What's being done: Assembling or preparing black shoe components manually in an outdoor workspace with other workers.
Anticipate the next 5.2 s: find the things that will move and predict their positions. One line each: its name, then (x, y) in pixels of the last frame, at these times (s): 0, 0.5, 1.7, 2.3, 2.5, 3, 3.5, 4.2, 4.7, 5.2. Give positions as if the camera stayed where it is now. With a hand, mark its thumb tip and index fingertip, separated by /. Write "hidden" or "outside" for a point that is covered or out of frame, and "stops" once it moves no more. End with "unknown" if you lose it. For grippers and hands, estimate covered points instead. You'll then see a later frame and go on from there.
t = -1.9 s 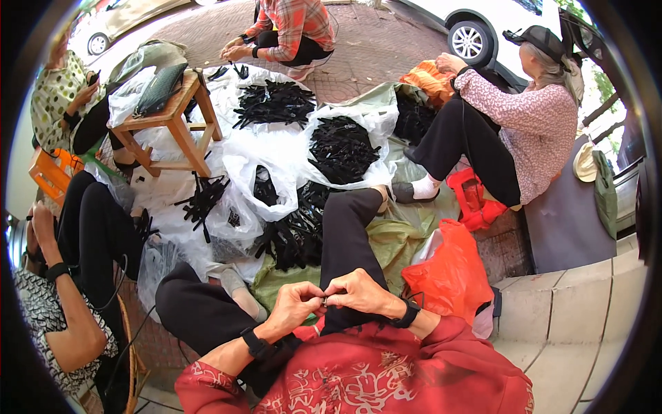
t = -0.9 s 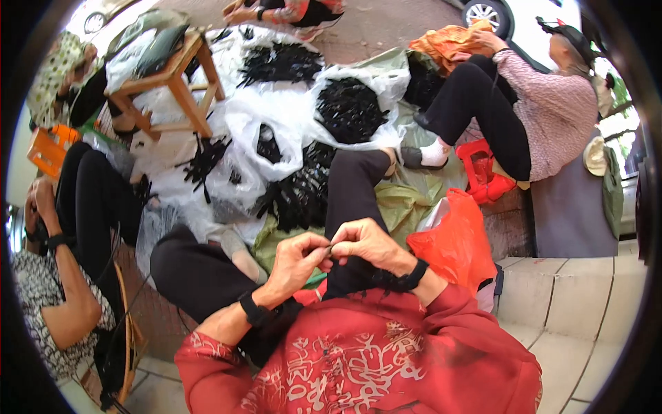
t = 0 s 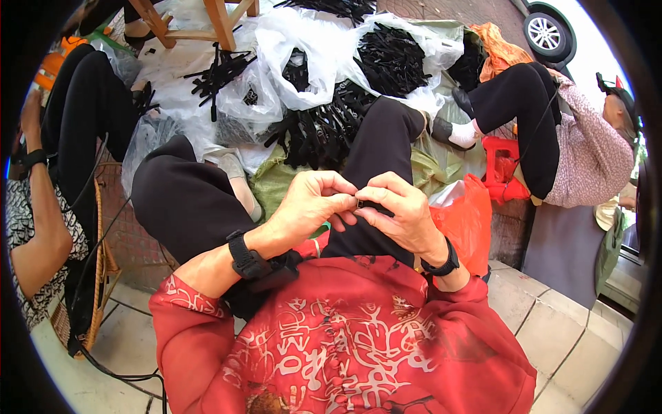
black strap with metal buckle: (358, 204) (370, 210) (367, 217) (362, 218) (360, 216) (359, 210) (356, 203) (356, 201) hidden hidden
left hand: (353, 197)/(357, 195) (351, 208)/(355, 206) (352, 218)/(355, 217) (351, 221)/(354, 218) (351, 219)/(351, 217) (351, 213)/(352, 213) (354, 204)/(356, 207) (349, 191)/(349, 198) (343, 191)/(337, 198) (324, 197)/(321, 203)
right hand: (367, 209)/(365, 193) (375, 219)/(379, 201) (377, 222)/(378, 211) (379, 217)/(374, 210) (376, 217)/(370, 210) (372, 215)/(364, 204) (368, 210)/(363, 200) (368, 210)/(362, 194) (357, 210)/(354, 195) (341, 218)/(344, 209)

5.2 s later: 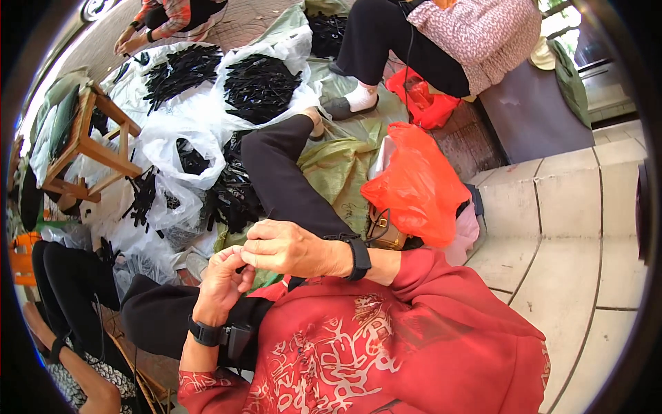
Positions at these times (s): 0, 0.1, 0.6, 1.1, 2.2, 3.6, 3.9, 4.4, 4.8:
black strap with metal buckle: hidden hidden (242, 257) (242, 253) (208, 234) (216, 241) (220, 235) (227, 229) (235, 228)
red plastic bag: (418, 186) (418, 186) (428, 172) (444, 205) (416, 201) (402, 182) (418, 199) (418, 193) (418, 193)
white tote bag with logo: (383, 157) (383, 157) (383, 157) (383, 157) (383, 157) (380, 140) (373, 136) stops
left hand: (245, 251)/(247, 257) (244, 249)/(244, 256) (225, 272)/(223, 281) (225, 266)/(223, 273) (194, 241)/(192, 251) (198, 254)/(197, 262) (202, 245)/(202, 256) (211, 243)/(211, 247) (223, 235)/(225, 238)
right hand: (261, 260)/(255, 253) (261, 259)/(256, 251) (357, 179)/(364, 157) (410, 206)/(418, 200) (427, 173)/(425, 176) (405, 157)/(417, 157) (404, 196)/(405, 202) (375, 152)/(380, 147) (326, 186)/(328, 173)

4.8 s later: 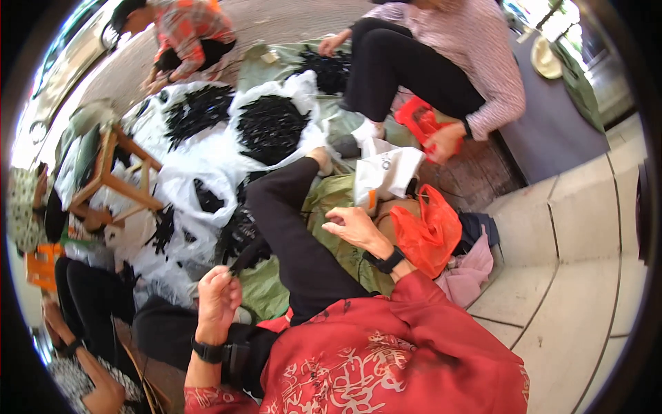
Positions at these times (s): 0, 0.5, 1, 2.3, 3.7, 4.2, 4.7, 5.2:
black strap with metal buckle: (238, 266) (250, 271) (252, 277) (269, 295) (270, 294) (275, 298) (277, 285) (267, 278)
left hand: (227, 271)/(228, 274) (246, 269)/(248, 273) (249, 277)/(252, 275) (265, 293)/(266, 294) (266, 295)/(267, 295) (278, 295)/(279, 296) (273, 284)/(276, 281) (266, 277)/(269, 276)
right hand: (329, 228)/(332, 215) (266, 278)/(247, 262) (261, 283)/(249, 273) (277, 299)/(264, 290) (277, 300)/(270, 287) (284, 303)/(284, 296) (282, 286)/(272, 278) (270, 278)/(270, 277)

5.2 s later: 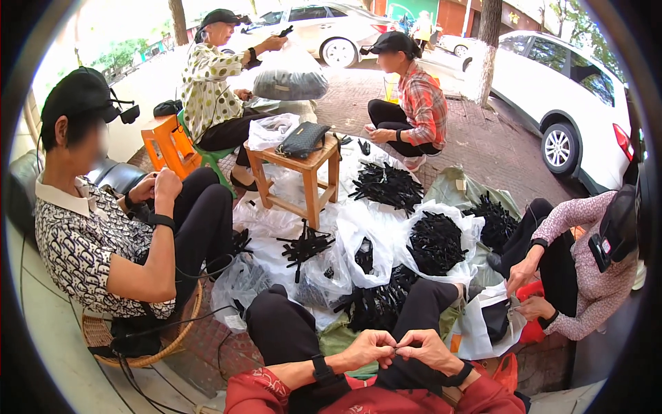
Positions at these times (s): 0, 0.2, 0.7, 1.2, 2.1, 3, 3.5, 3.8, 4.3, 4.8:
black strap with metal buckle: (395, 349) (394, 352) (402, 337) (399, 331) (409, 335) (403, 326) (404, 318) (401, 314) (399, 323) (395, 322)
left hand: (394, 348)/(395, 348) (393, 350)/(394, 351) (400, 344)/(403, 334) (396, 341)/(395, 333) (398, 342)/(405, 342) (400, 323)/(407, 325) (401, 325)/(405, 321) (398, 323)/(400, 307) (395, 325)/(402, 314) (392, 320)/(396, 314)
right hand: (400, 350)/(399, 349) (398, 353)/(398, 351) (408, 335)/(408, 334) (402, 339)/(402, 337) (413, 330)/(413, 330) (416, 319)/(411, 318) (420, 312)/(417, 319) (411, 317)/(407, 321) (413, 314)/(409, 313) (410, 314)/(409, 322)

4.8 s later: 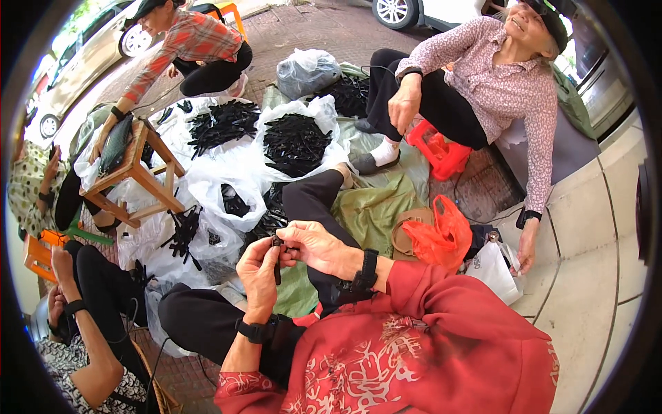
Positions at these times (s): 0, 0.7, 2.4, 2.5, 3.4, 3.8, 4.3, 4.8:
black strap with metal buckle: (277, 248) (286, 246) (289, 250) (289, 250) (295, 253) (299, 258) (301, 265) (298, 264)
left hand: (275, 247)/(275, 239) (284, 246)/(284, 237) (292, 254)/(289, 252) (291, 255)/(288, 253) (293, 255)/(289, 257) (299, 261)/(298, 259) (300, 269)/(301, 266) (296, 266)/(295, 263)
right hand: (284, 231)/(289, 238) (291, 231)/(289, 232) (297, 242)/(290, 245) (297, 246)/(289, 248) (298, 249)/(299, 247) (301, 251)/(304, 249) (304, 257)/(305, 255) (300, 259)/(299, 255)

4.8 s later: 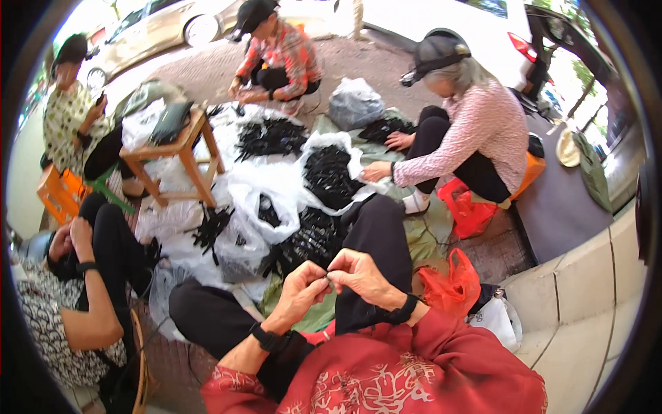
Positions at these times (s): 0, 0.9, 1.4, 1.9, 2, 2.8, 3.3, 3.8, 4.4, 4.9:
black strap with metal buckle: (329, 278) (317, 267) (309, 266) (298, 270) (296, 273) (305, 274) (313, 293) (328, 237) hidden hidden
left hand: (327, 280)/(326, 277) (317, 276)/(318, 274) (306, 277)/(309, 276) (292, 279)/(297, 276) (291, 280)/(295, 277) (298, 279)/(304, 279) (310, 296)/(313, 301) (248, 249)/(249, 238) (187, 239)/(193, 234) (194, 250)/(200, 245)
right hand: (332, 274)/(332, 271) (323, 256)/(323, 254) (317, 261)/(315, 264) (301, 258)/(304, 263) (302, 254)/(305, 261) (310, 248)/(313, 261) (313, 282)/(318, 286) (332, 236)/(335, 239) (283, 214)/(288, 219) (287, 238)/(286, 236)

